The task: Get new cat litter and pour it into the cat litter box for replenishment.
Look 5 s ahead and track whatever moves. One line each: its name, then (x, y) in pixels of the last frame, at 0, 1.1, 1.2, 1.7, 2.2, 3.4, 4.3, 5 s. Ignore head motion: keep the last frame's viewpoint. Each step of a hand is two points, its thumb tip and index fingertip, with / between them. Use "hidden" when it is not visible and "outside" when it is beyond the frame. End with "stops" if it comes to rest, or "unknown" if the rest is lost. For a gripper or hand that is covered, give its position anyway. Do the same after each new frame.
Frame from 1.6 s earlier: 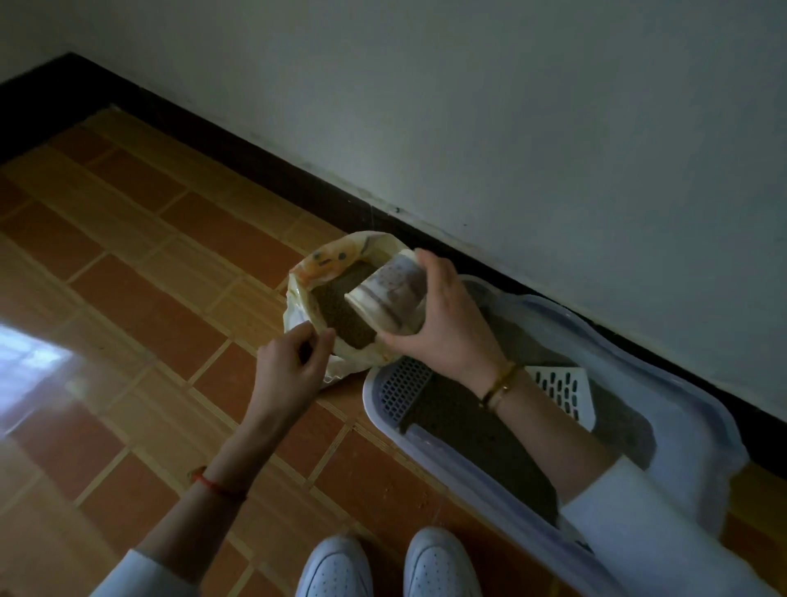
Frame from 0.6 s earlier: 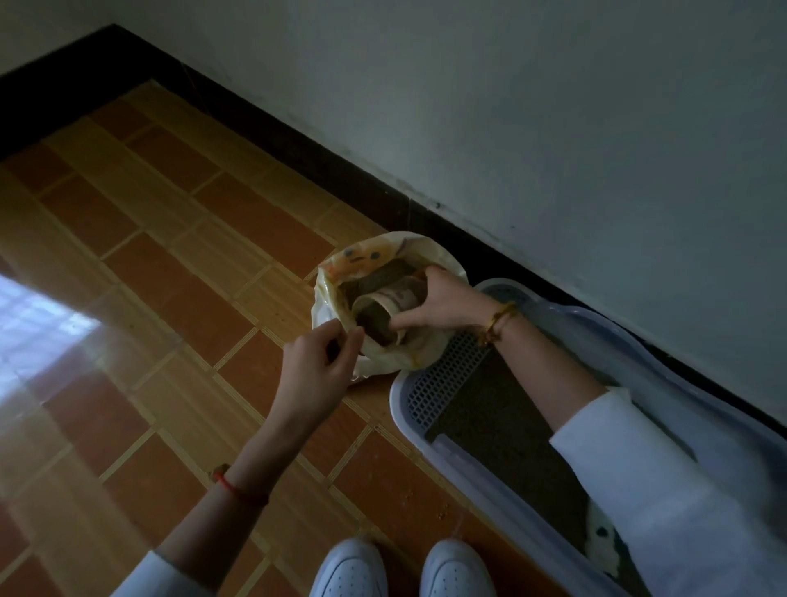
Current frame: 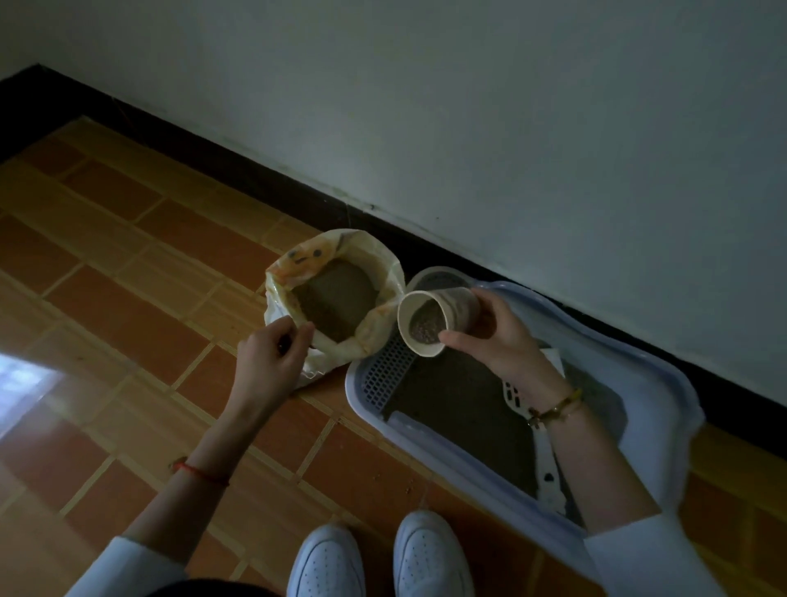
patterned paper cup: (438, 319) (503, 300) (497, 287) (330, 297) (327, 312) (479, 325) (492, 285) (327, 307)
right hand: (441, 335)/(463, 291) (496, 340)/(529, 259) (485, 327)/(528, 246) (328, 328)/(335, 253) (326, 338)/(330, 293) (474, 345)/(499, 297) (480, 326)/(528, 244) (323, 331)/(329, 280)

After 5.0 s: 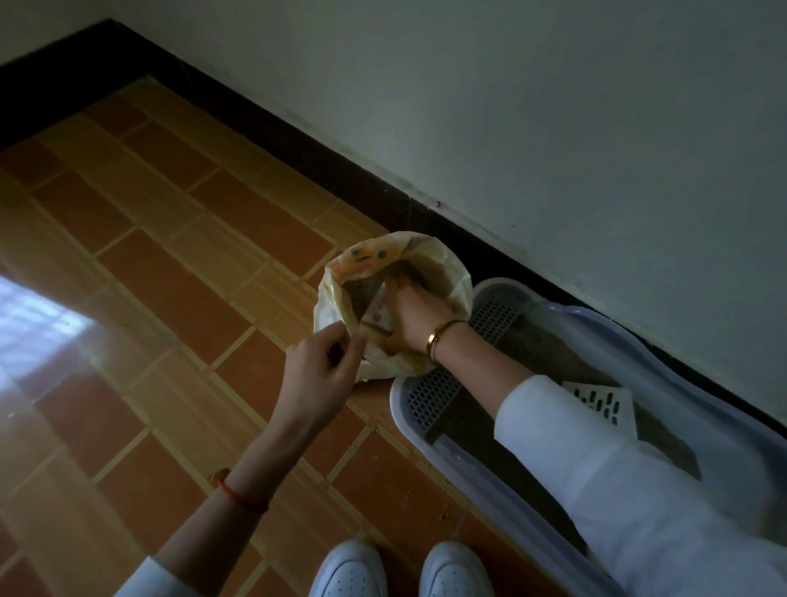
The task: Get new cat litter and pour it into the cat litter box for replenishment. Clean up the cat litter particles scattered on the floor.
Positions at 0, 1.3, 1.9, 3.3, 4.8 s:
patterned paper cup: (380, 310) (550, 356) (590, 342) (332, 296) hidden
white and yellow cat litter bag: (391, 305) (396, 311) (395, 313) (328, 282) hidden
left hand: (363, 331)/(357, 364) (363, 328)/(360, 352) (362, 329)/(359, 358) (261, 280)/(272, 305) unknown
right hand: (373, 336)/(385, 281) (543, 389)/(575, 314) (570, 384)/(631, 295) (384, 249)/(402, 273) unknown

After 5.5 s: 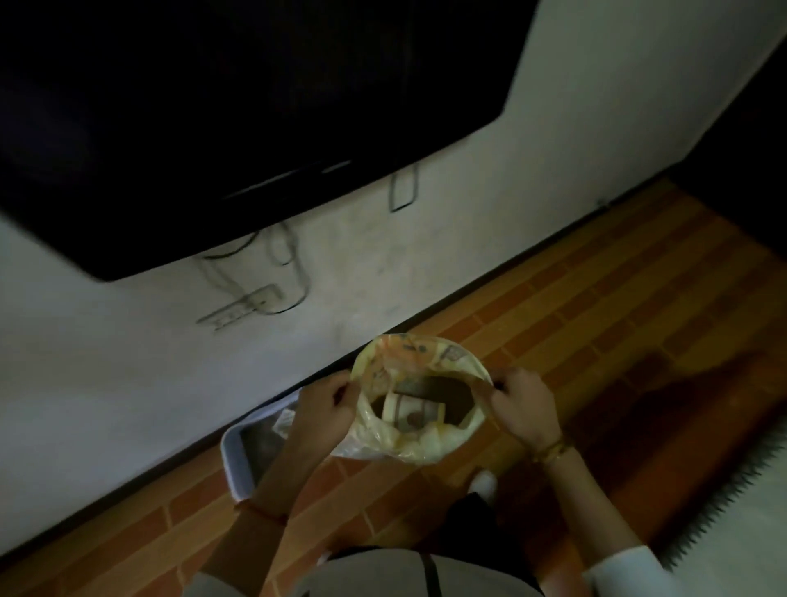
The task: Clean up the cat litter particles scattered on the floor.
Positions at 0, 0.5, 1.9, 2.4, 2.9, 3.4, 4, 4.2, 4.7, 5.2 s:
patterned paper cup: (413, 412) (615, 296) (621, 185) (567, 236) (553, 253) (561, 253) (561, 253) (561, 253) (561, 253) hidden
white and yellow cat litter bag: (416, 399) (592, 299) (604, 200) (557, 247) (546, 263) stops
left hand: (358, 379)/(352, 406) (564, 264)/(570, 274) (592, 190)/(594, 198) (550, 238)/(555, 242) (540, 257)/(541, 262) (562, 221)/(552, 221) (639, 102)/(617, 103) (661, 90)/(633, 93) (710, 139)/(690, 135) (724, 237)/(706, 247)
right hand: (473, 382)/(485, 407) (659, 281)/(666, 304) (632, 177)/(647, 172) (577, 229)/(575, 232) (565, 245)/(566, 250) (580, 210)/(576, 211) (650, 99)/(635, 95) (668, 76)/(647, 76) (681, 95)/(657, 92) (647, 180)/(620, 182)

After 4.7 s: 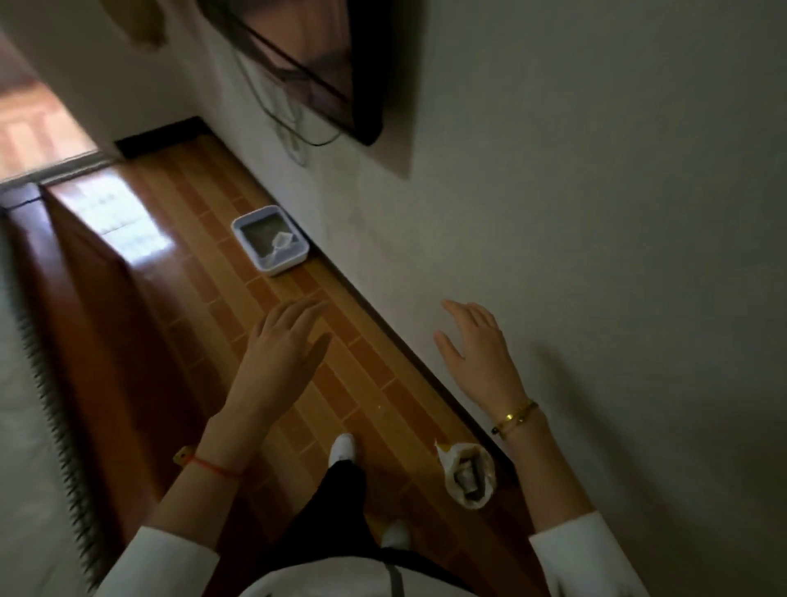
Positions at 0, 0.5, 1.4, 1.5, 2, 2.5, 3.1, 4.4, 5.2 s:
left hand: (326, 340)/(325, 305) (129, 276)/(122, 254) (26, 66)/(25, 58) (27, 49)/(25, 40) (38, 3)/outside outside outside (222, 168)/(232, 166) (240, 183)/(245, 190)
right hand: (439, 328)/(445, 298) (241, 238)/(244, 216) (116, 63)/(120, 53) (109, 42)/(112, 33) (103, 4)/outside outside (147, 8)/(164, 12) (222, 184)/(230, 187) (250, 218)/(250, 218)

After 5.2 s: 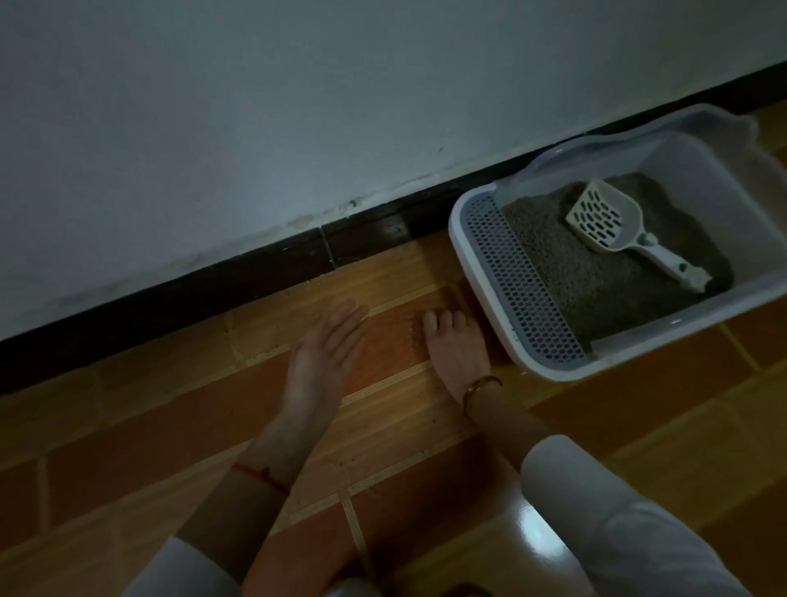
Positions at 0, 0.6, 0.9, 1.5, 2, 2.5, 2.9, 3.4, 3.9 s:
left hand: (327, 311)/(358, 305) (344, 379)/(381, 375) (340, 365)/(360, 351) (353, 367)/(370, 355) (369, 365)/(388, 359) (355, 358)/(375, 347) (353, 352)/(378, 343) (341, 356)/(368, 345) (369, 408)/(395, 383)
right hand: (435, 334)/(441, 332) (408, 316)/(426, 318) (428, 318)/(427, 320) (426, 338)/(448, 334) (375, 373)/(379, 371) (439, 311)/(439, 315) (371, 338)/(379, 344) (419, 311)/(417, 306) (433, 326)/(446, 323)

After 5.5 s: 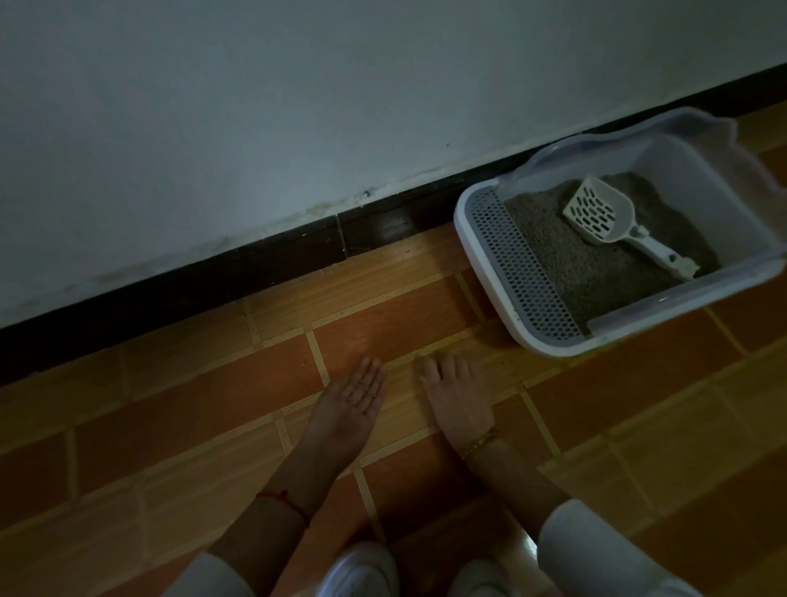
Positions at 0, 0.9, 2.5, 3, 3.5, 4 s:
left hand: (388, 408)/(391, 382) (442, 376)/(461, 377) (347, 385)/(362, 382) (225, 405)/(239, 381) (278, 382)/(295, 362) (315, 394)/(342, 386)
right hand: (429, 372)/(436, 371) (545, 410)/(557, 404) (349, 382)/(348, 379) (308, 363)/(305, 358) (351, 328)/(368, 319) (439, 320)/(438, 327)

